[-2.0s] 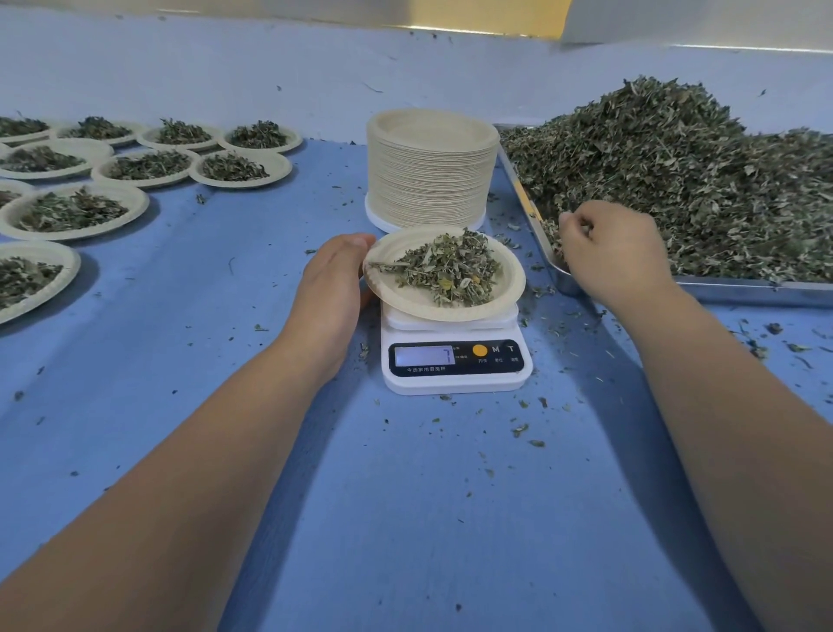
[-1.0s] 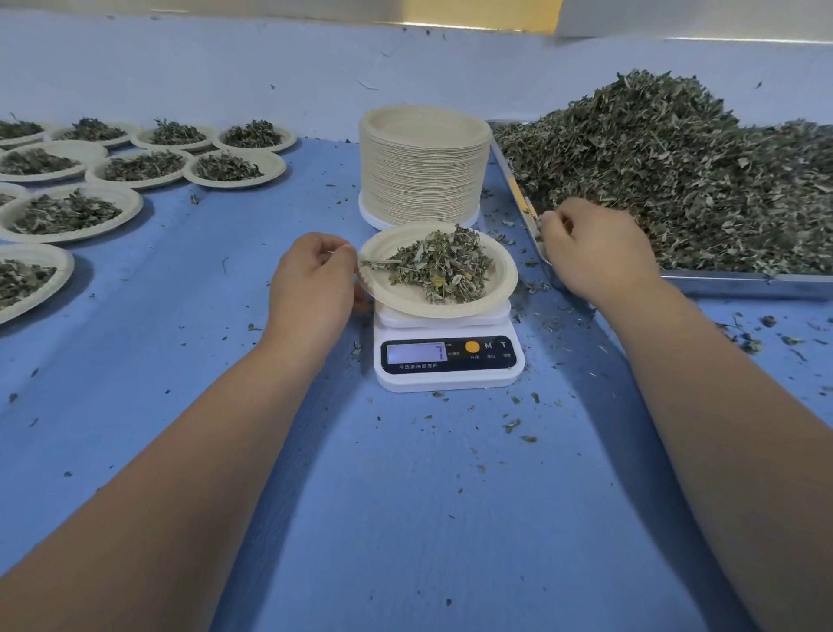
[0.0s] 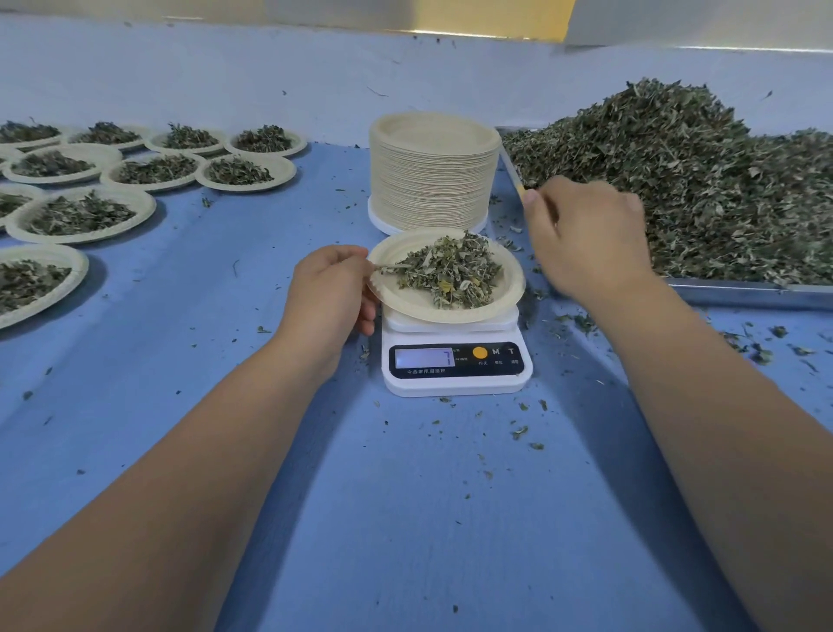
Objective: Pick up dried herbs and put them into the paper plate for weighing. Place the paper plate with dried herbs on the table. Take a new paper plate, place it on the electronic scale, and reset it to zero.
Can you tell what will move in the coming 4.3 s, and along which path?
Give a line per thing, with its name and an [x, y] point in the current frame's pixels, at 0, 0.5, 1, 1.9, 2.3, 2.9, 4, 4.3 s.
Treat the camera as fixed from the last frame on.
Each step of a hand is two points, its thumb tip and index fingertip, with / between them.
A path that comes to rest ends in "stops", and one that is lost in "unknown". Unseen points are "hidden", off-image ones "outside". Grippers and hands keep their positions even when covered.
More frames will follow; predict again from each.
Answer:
beige paper plate: [446, 275] [414, 266] [250, 238] [198, 219] stops
left hand: [361, 268]/[369, 257] [330, 257]/[346, 251] [170, 223]/[169, 215] [247, 233]/[245, 200] [427, 217]/[444, 183] [424, 162]/[434, 164] [419, 148]/[429, 154] [425, 160]/[486, 119]
right hand: [537, 187]/[547, 220] [481, 219]/[484, 239] [295, 241]/[304, 222] [271, 212]/[266, 194] [515, 216]/[509, 208] [572, 249]/[574, 272] [602, 255]/[568, 244] [606, 242]/[574, 215]

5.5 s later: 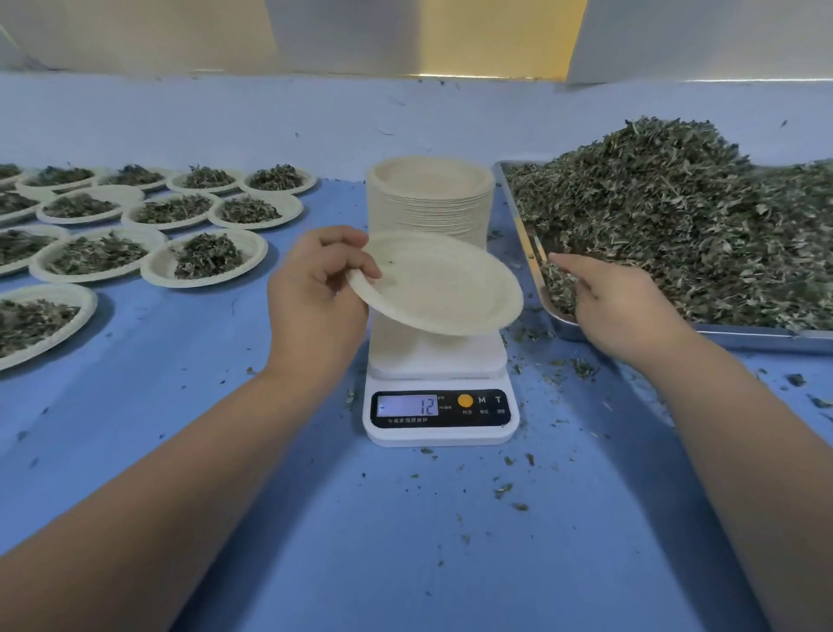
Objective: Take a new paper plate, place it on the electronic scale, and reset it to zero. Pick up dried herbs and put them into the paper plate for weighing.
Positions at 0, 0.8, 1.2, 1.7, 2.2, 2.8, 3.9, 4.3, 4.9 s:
beige paper plate: [435, 281] [430, 323] [430, 323] [430, 323] [439, 324] stops
handful of dried herbs: hidden hidden hidden hidden hidden [564, 214] [441, 326] stops
left hand: [356, 283]/[377, 273] [328, 318]/[348, 295] [322, 315]/[345, 296] [328, 295]/[353, 284] [357, 275]/[386, 274] [355, 282]/[362, 273] [358, 285]/[368, 279] [361, 288]/[360, 295] [357, 286]/[368, 283]
right hand: [589, 284]/[554, 252] [521, 275]/[544, 279] [536, 273]/[560, 289] [567, 245]/[580, 281] [563, 255]/[581, 293] [552, 199]/[568, 239] [533, 275]/[550, 281] [521, 280]/[558, 310] [516, 270]/[548, 295]

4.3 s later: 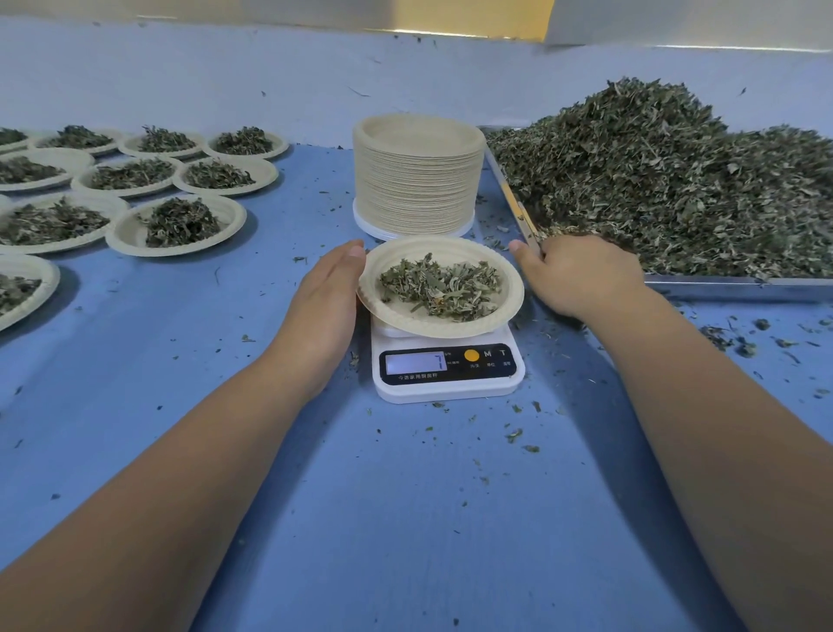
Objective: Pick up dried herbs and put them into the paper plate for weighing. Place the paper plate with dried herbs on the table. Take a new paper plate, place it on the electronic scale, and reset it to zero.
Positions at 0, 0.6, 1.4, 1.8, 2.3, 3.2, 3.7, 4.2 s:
beige paper plate: [441, 285] [441, 285] [363, 269] [122, 308] [73, 312] [119, 283] stops
handful of dried herbs: [440, 287] [440, 287] [364, 265] [138, 303] [116, 307] stops
left hand: [360, 248]/[354, 259] [357, 245]/[362, 245] [298, 242]/[309, 248] [23, 283]/[52, 283] [24, 317]/[36, 300] [416, 162]/[420, 133] [409, 165]/[429, 163] [407, 142]/[438, 108]
right hand: [516, 239]/[549, 270] [509, 231]/[537, 256] [427, 253]/[432, 262] [192, 338]/[199, 311] [159, 329]/[170, 298] [536, 236]/[540, 227] [541, 241]/[548, 268] [541, 242]/[555, 276]

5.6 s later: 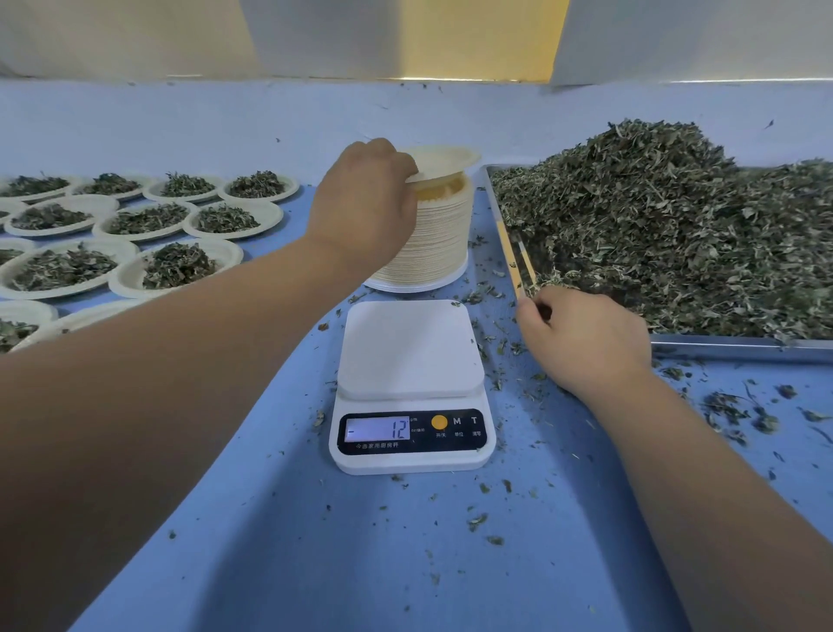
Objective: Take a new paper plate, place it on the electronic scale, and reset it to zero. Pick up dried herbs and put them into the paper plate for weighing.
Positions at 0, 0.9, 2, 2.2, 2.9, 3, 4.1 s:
beige paper plate: [419, 164] [426, 295] [398, 347] stops
left hand: [393, 178]/[404, 179] [327, 303]/[352, 290] [300, 282]/[317, 272] [295, 290]/[314, 279] [302, 294]/[326, 283] [302, 294]/[327, 284] [305, 292]/[333, 285]
right hand: [528, 293]/[548, 331] [503, 299]/[493, 268] [516, 253]/[522, 264] [520, 240]/[529, 245] [544, 258]/[566, 269] [546, 241]/[562, 256] [577, 216]/[590, 178]

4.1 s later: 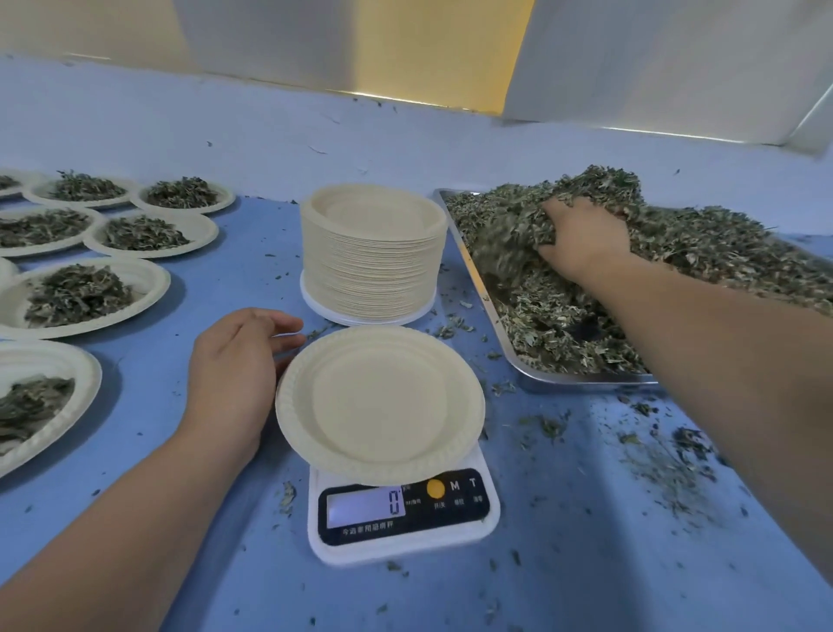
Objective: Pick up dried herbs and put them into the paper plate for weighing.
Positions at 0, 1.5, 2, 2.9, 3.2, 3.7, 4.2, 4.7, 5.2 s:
handful of dried herbs: hidden [545, 283] [556, 280] [350, 357] [371, 380] stops
pinch of dried herbs: hidden hidden hidden hidden hidden hidden [543, 316] [429, 284] [356, 365]
left hand: [260, 332]/[295, 323] [268, 339]/[298, 331] [268, 335]/[297, 328] [279, 349]/[311, 341] [278, 348]/[309, 339] [279, 348]/[313, 341] [277, 348]/[310, 339] [282, 347]/[314, 341] [286, 337]/[320, 334]
right hand: [540, 249]/[551, 213] [538, 284]/[547, 291] [546, 281]/[556, 286] [336, 373]/[344, 359] [383, 345]/[380, 310] [506, 322]/[527, 343] [521, 304]/[528, 321] [393, 256]/[400, 283] [323, 333]/[337, 339]

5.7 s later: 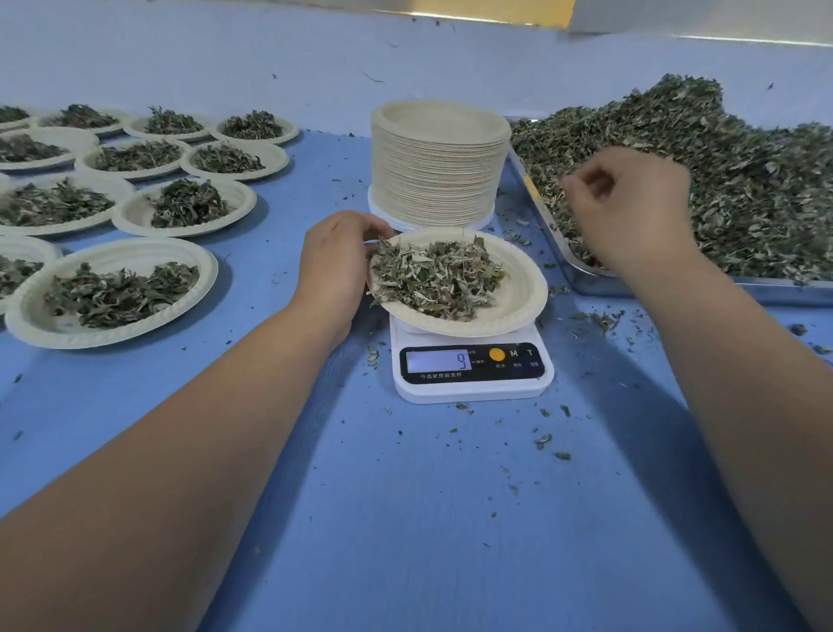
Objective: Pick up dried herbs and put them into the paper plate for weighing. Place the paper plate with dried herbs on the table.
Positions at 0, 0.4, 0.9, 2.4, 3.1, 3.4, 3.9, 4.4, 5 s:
beige paper plate: [458, 281] [458, 281] [458, 281] [458, 281] [458, 281] [458, 281] [460, 281] [403, 270] outside
handful of dried herbs: [437, 278] [437, 278] [437, 279] [445, 277] [445, 277] [445, 277] [442, 276] [388, 265] [33, 430]
small tuft of dried herbs: hidden hidden [483, 264] [438, 198] [626, 136] [613, 216] hidden hidden hidden
left hand: [365, 237]/[391, 238] [432, 229]/[423, 195] [449, 272]/[433, 217] [387, 207]/[418, 208] [385, 210]/[417, 212] [393, 213]/[416, 211] [409, 222]/[419, 225] [325, 207]/[350, 201] outside
right hand: [567, 176]/[574, 193] [534, 216]/[527, 216] [467, 273]/[460, 250] [433, 190]/[425, 175] [610, 133]/[607, 124] [602, 215]/[593, 193] [533, 269]/[527, 261] [451, 324]/[457, 291] [81, 525]/[132, 441]

